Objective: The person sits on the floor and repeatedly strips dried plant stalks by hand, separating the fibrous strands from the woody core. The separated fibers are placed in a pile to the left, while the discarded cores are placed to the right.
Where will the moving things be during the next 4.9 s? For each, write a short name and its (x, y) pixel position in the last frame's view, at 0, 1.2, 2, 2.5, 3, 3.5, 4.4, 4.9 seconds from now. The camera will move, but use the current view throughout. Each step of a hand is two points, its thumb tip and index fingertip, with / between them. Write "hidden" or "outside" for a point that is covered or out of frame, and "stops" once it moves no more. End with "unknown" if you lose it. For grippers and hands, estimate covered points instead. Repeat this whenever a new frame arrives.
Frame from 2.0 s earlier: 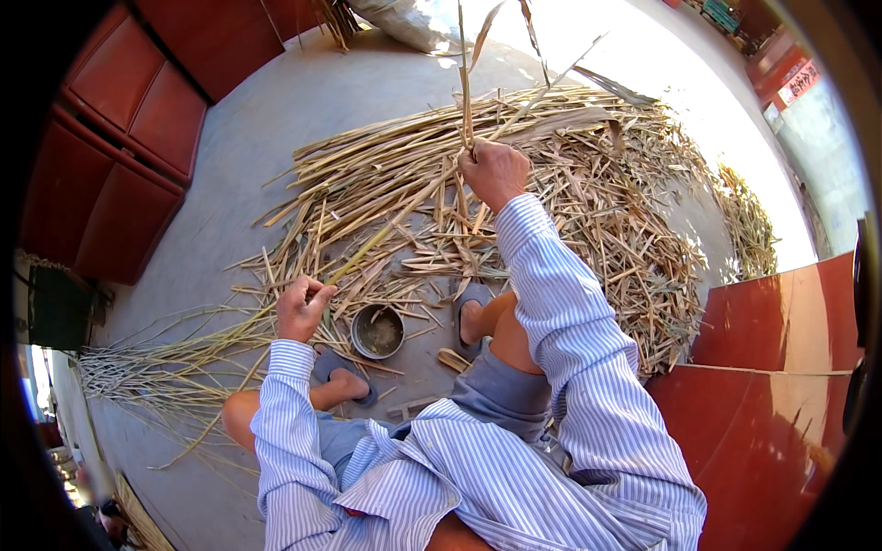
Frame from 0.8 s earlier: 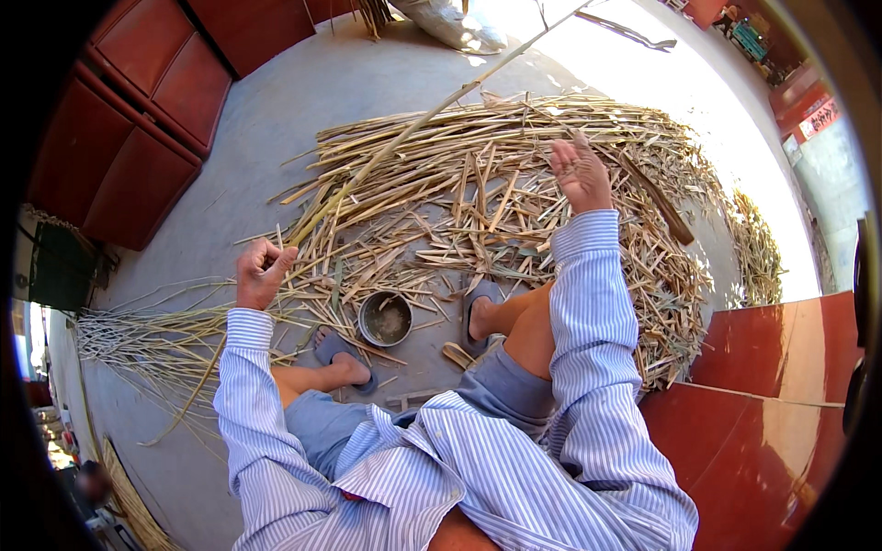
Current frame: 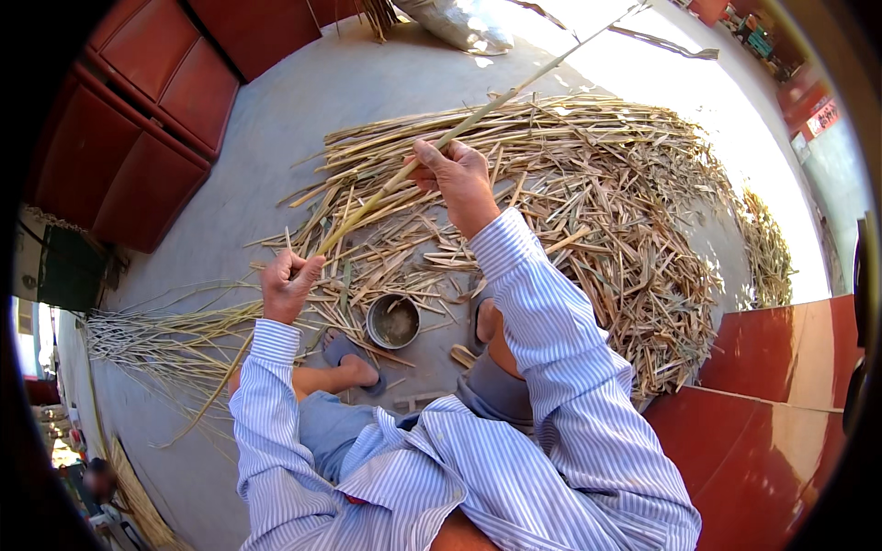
long dried reed stalk: (354, 220) (367, 216) (360, 218) (343, 216) (343, 196) (370, 240) (289, 264) (339, 232)
long curled dry leaf: (540, 12) (472, 9) (485, 25) (603, 96) (563, 107) hidden hidden hidden
left hand: (321, 259)/(302, 273) (328, 255)/(310, 265) (323, 261)/(307, 272) (312, 252)/(295, 264) (306, 239)/(286, 253) (334, 280)/(313, 290) (268, 288)/(247, 297) (361, 230)/(351, 237)
right hand: (421, 143)/(416, 149) (468, 129)/(455, 127) (462, 123)/(447, 119) (451, 121)/(444, 128) (465, 141)/(466, 148) (525, 109)/(507, 103) (537, 116)/(528, 121) (449, 139)/(443, 146)

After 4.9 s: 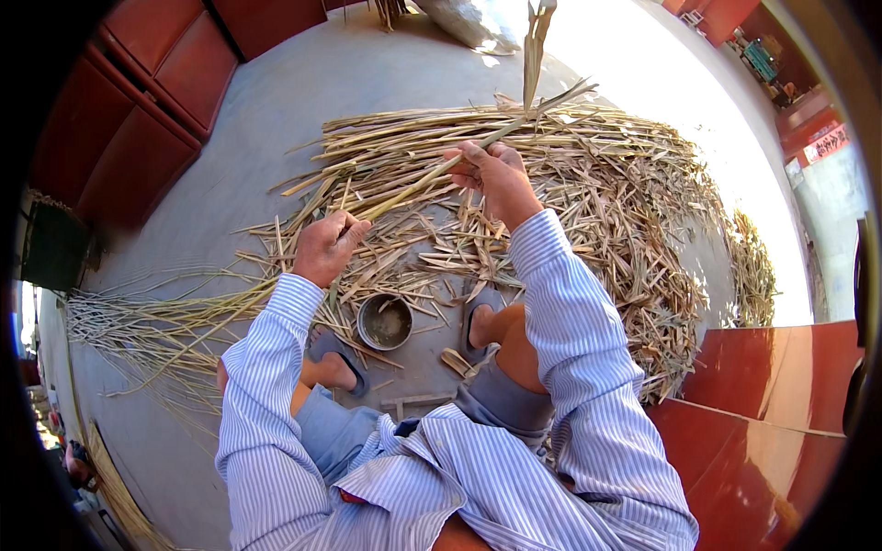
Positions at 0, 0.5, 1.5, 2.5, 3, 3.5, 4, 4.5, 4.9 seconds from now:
long dried reed stalk: (345, 229) (342, 227) (308, 215) (333, 255) (327, 254) (289, 255) (323, 259) (316, 237) (312, 233)
broad pale reed leaf: (535, 48) (527, 55) (558, 17) (518, 123) (489, 79) (446, 85) (407, 119) (413, 156) (413, 156)
left hand: (369, 228)/(356, 235) (365, 219)/(346, 232) (337, 200)/(316, 221) (360, 249)/(339, 256) (365, 243)/(352, 241) (374, 189)/(369, 188) (366, 186)/(353, 181) (371, 202)/(367, 216) (365, 204)/(359, 215)
right hand: (471, 140)/(462, 147) (499, 133)/(491, 137) (471, 109)/(453, 107) (507, 124)/(524, 147) (499, 129)/(485, 141) (458, 132)/(434, 146) (485, 132)/(466, 146) (458, 130)/(447, 132) (467, 122)/(460, 122)

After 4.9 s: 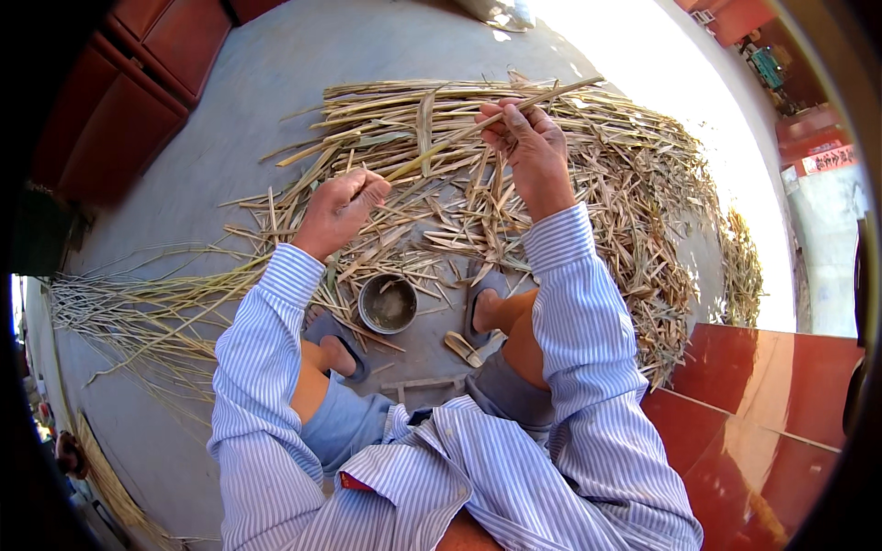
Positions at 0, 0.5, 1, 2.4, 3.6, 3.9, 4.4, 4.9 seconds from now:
long dried reed stalk: (325, 216) (331, 223) (330, 237) (234, 238) (173, 292) (181, 302) (173, 295) (164, 297)
left hand: (389, 185)/(377, 196) (388, 199)/(377, 204) (373, 222)/(361, 229) (303, 217)/(283, 219) (341, 262)/(337, 255) (340, 276)/(335, 264) (335, 276)/(329, 266) (330, 281)/(325, 272)
right hand: (511, 105)/(502, 103) (567, 101)/(563, 109) (552, 119)/(538, 114) (542, 140)/(539, 146) (294, 241)/(291, 250) (280, 259)/(281, 269) (282, 247)/(279, 255) (273, 263)/(266, 266)

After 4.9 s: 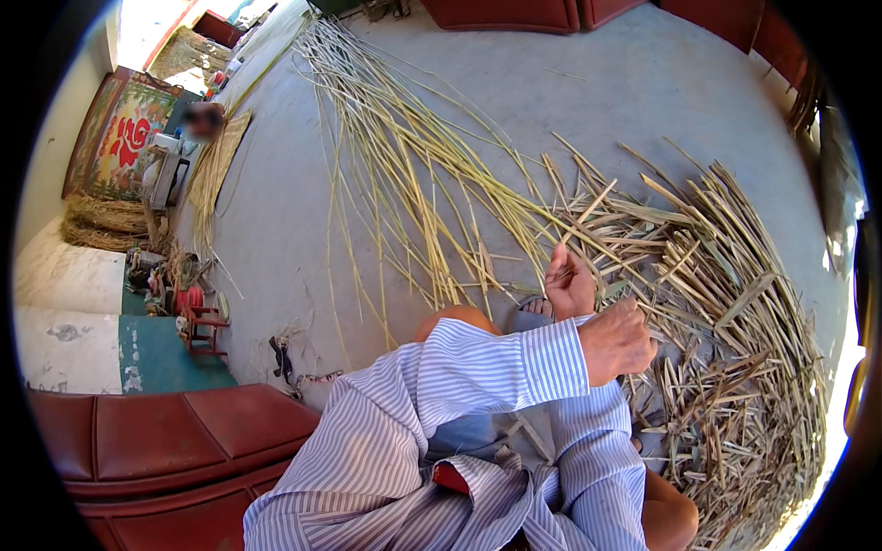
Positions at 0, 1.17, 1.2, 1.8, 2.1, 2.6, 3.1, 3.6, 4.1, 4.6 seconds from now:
long dried reed stalk: hidden hidden hidden hidden hidden hidden (711, 311) (741, 279) (757, 322) (769, 358)
broad pale reed leaf: (744, 299) (744, 299) (744, 299) (744, 299) (744, 299) (744, 299) (737, 337) (783, 353) (767, 399) hidden
handful of dry husk scraps: hidden (724, 449) (720, 472) hidden hidden hidden hidden hidden hidden hidden
left hand: (619, 356)/(626, 349) (607, 381)/(631, 359) (609, 381)/(633, 359) (616, 393)/(638, 370) (619, 387)/(641, 366) (619, 390)/(639, 369) (614, 394)/(639, 372) (698, 341)/(721, 324) (726, 320)/(722, 306) (738, 325)/(733, 310)
right hand: (570, 251)/(563, 246) (690, 475)/(698, 464) (689, 491)/(697, 482) (740, 369)/(759, 380) (710, 404)/(709, 399) (751, 366)/(756, 361) (741, 351)/(741, 347) (777, 350)/(778, 347) (799, 384)/(807, 376) (778, 342)/(769, 339)

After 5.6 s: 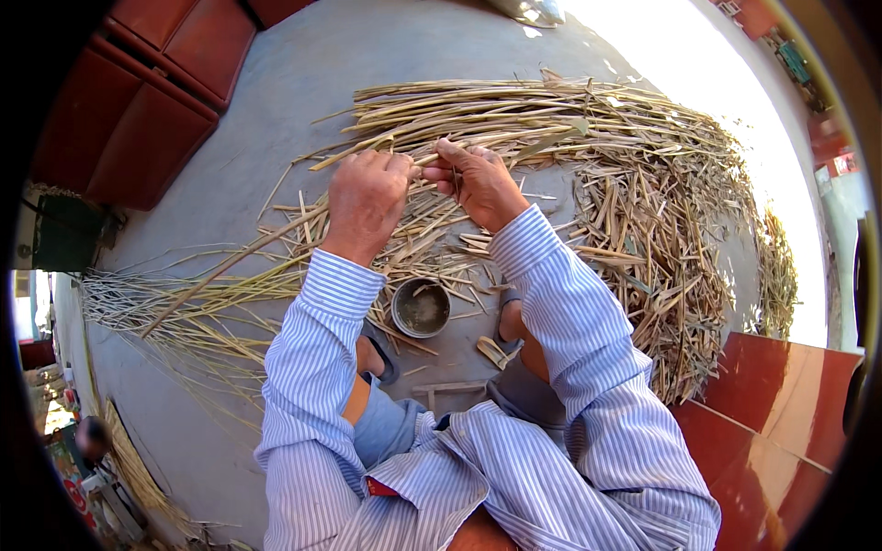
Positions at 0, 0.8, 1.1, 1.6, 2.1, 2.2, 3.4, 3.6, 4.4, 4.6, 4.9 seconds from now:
long dried reed stalk: (441, 161) (455, 154) (421, 148) (403, 173) (400, 176) (399, 176) (373, 181) (375, 183) (379, 192) (370, 194) (354, 190)
thin tan husk strip: hidden hidden hidden hidden hidden hidden (419, 165) (418, 166) (420, 176) (416, 176) (404, 174)
left hand: (420, 168)/(406, 159) (394, 173)/(380, 175) (335, 179)/(322, 180) (398, 181)/(382, 182) (392, 185)/(375, 186) (391, 186)/(375, 186) (371, 194)/(358, 185) (376, 191)/(367, 186) (375, 194)/(367, 199) (348, 180)/(344, 179) (373, 188)/(363, 177)
right hand: (447, 140)/(437, 150) (501, 125)/(491, 135) (564, 131)/(543, 139) (416, 161)/(403, 165) (457, 142)/(446, 153) (455, 144)/(445, 155) (505, 131)/(490, 137) (488, 134)/(472, 140) (477, 150)/(466, 155) (472, 150)/(460, 154) (466, 147)/(451, 150)

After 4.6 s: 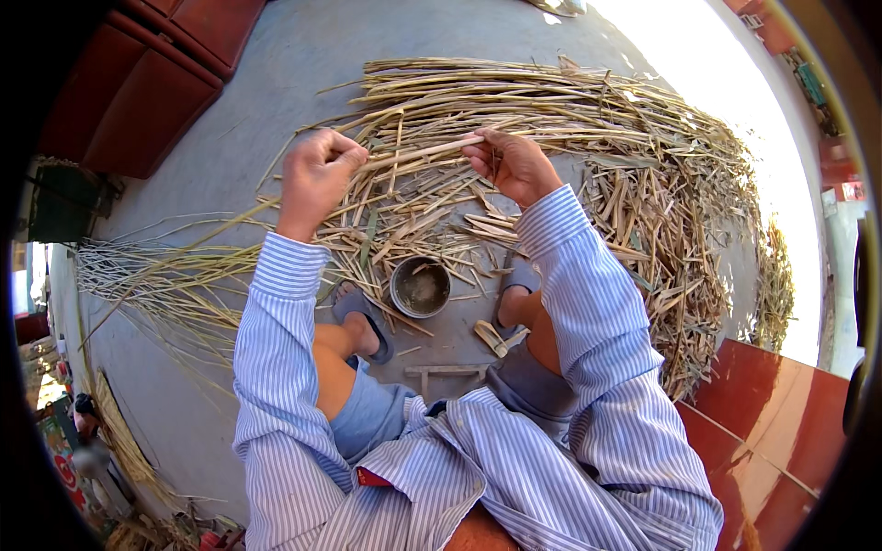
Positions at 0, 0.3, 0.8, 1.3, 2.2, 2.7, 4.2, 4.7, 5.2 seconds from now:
long dried reed stalk: (378, 165) (361, 160) (353, 157) (335, 155) (386, 147) (386, 155) (352, 157) (339, 161) (377, 161)
thin tan husk strip: (427, 150) (415, 147) (242, 76) hidden hidden hidden hidden hidden hidden
left hand: (355, 149)/(352, 148) (382, 158)/(372, 147) (236, 124)/(231, 129) (320, 151)/(314, 146) (370, 155)/(357, 157) (424, 144)/(409, 144) (338, 170)/(326, 171) (312, 193)/(301, 195) (386, 165)/(380, 165)
right hand: (488, 128)/(474, 131) (482, 124)/(466, 126) (479, 123)/(465, 126) (475, 116)/(462, 118) (490, 110)/(477, 118) (457, 120)/(449, 132) (489, 112)/(479, 122) (550, 81)/(537, 82) (517, 84)/(507, 86)

